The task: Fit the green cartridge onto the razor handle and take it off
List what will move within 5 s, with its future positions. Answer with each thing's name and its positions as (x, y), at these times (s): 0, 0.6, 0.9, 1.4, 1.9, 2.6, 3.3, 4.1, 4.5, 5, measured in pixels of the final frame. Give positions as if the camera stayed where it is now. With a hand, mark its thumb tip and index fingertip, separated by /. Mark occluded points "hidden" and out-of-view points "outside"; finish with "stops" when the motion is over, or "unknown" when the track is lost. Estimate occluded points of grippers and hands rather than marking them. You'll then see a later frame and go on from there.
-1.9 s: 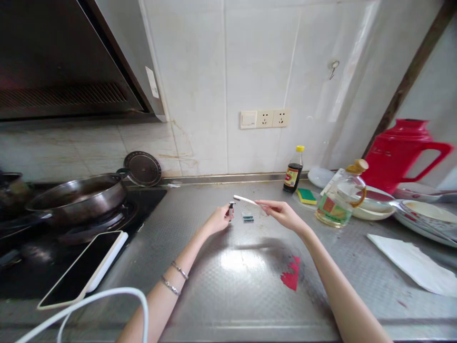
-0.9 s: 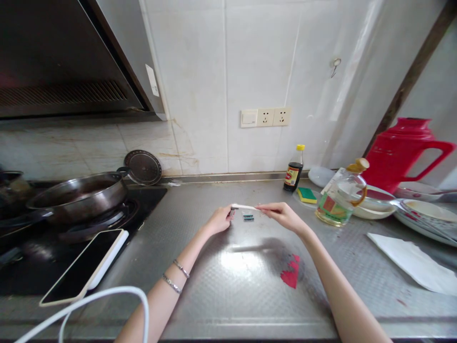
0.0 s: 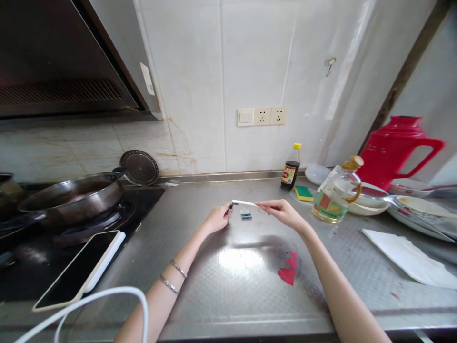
black and silver razor handle: (228, 209) (229, 209) (230, 208) (230, 209) (230, 209) (230, 209) (230, 211) (233, 218) stops
left hand: (229, 216)/(233, 215) (230, 216)/(233, 215) (231, 216)/(233, 215) (230, 216)/(234, 216) (230, 217)/(233, 216) (234, 219)/(234, 212) (233, 218)/(235, 213) (236, 226)/(238, 221) stops

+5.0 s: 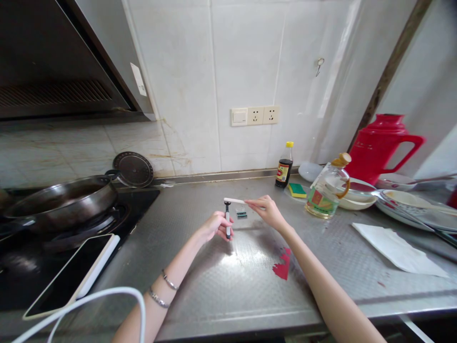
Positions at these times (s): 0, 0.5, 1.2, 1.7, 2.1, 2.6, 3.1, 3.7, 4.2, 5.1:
black and silver razor handle: (228, 218) (227, 217) (227, 216) (227, 216) (220, 210) (220, 208) (220, 208) (220, 209) (223, 211) (231, 218)
white toothbrush: (243, 202) (244, 202) (246, 200) (248, 199) (247, 195) (236, 212) (236, 218) (235, 222) (239, 223) (243, 222)
left hand: (233, 225)/(233, 221) (232, 225)/(233, 221) (231, 224)/(232, 220) (231, 224)/(232, 220) (225, 217)/(222, 214) (224, 216)/(223, 212) (224, 217)/(223, 214) (225, 218)/(224, 214) (227, 220)/(226, 216) (237, 226)/(238, 216)
right hand: (251, 205)/(245, 202) (251, 206)/(246, 202) (252, 205)/(247, 201) (255, 204)/(249, 199) (251, 201)/(249, 199) (239, 218)/(237, 219) (235, 224)/(235, 228) (235, 226)/(235, 229) (239, 228)/(238, 230) (244, 225)/(241, 230)

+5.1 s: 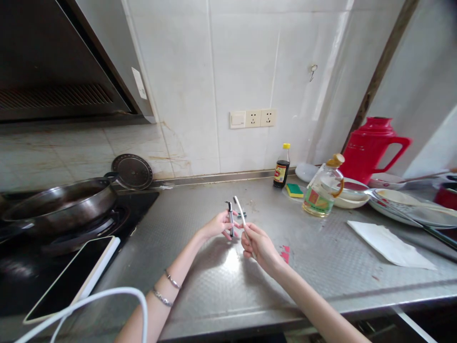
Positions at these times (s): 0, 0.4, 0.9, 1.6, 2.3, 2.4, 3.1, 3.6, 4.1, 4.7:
right hand: (245, 224)/(242, 229) (241, 228)/(240, 234) (240, 226)/(240, 232) (238, 223)/(236, 230) (238, 226)/(237, 233) (238, 225)/(237, 232) (237, 226)/(235, 232) (238, 223)/(236, 230) stops

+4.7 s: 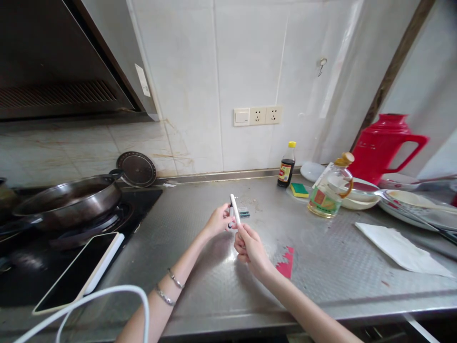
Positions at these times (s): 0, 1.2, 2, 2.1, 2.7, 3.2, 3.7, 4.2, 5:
white toothbrush: (239, 220) (252, 218) (244, 222) (239, 224) (248, 207) (244, 193) (244, 198) stops
right hand: (238, 222)/(236, 229) (254, 236)/(250, 219) (246, 238)/(244, 219) (244, 240)/(241, 221) (252, 219)/(248, 205) (247, 197)/(244, 194) stops

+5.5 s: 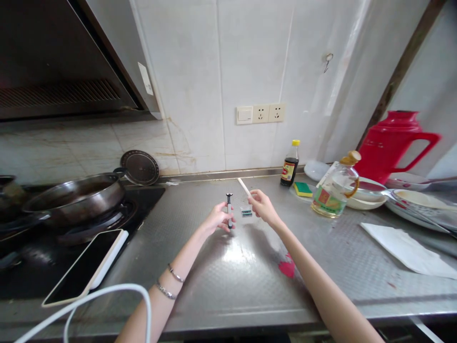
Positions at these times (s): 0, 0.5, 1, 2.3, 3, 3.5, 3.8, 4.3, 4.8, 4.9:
white toothbrush: (249, 194) (241, 213) (240, 215) (240, 222) (236, 226) (240, 221) (253, 202) (248, 198) (253, 199) (251, 202)
right hand: (248, 197)/(248, 196) (240, 211)/(237, 220) (238, 212)/(235, 221) (246, 232)/(239, 214) (243, 235)/(235, 217) (244, 232)/(238, 216) (256, 210)/(249, 199) (252, 202)/(243, 197) (254, 203)/(247, 197) (255, 204)/(247, 198)

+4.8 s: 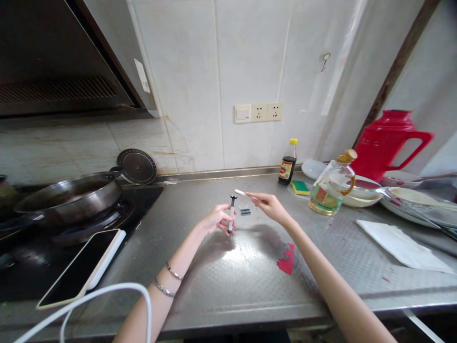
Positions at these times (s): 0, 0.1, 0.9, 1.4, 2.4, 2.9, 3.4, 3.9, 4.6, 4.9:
white toothbrush: (251, 197) (249, 200) (244, 211) (245, 212) (247, 205) (252, 205) (245, 219) (249, 212) (248, 197) (248, 200)
left hand: (236, 220)/(235, 214) (237, 220)/(236, 214) (241, 216)/(242, 209) (240, 214)/(238, 207) (237, 213)/(233, 204) (233, 212)/(234, 207) (232, 209)/(234, 208) (235, 213)/(233, 207) (238, 219)/(237, 212) (239, 215)/(236, 209)
right hand: (253, 201)/(246, 195) (254, 203)/(246, 197) (247, 219)/(240, 205) (249, 218)/(242, 205) (249, 212)/(243, 199) (252, 212)/(248, 200) (249, 225)/(242, 212) (252, 220)/(245, 207) (252, 199)/(244, 192) (251, 204)/(246, 192)

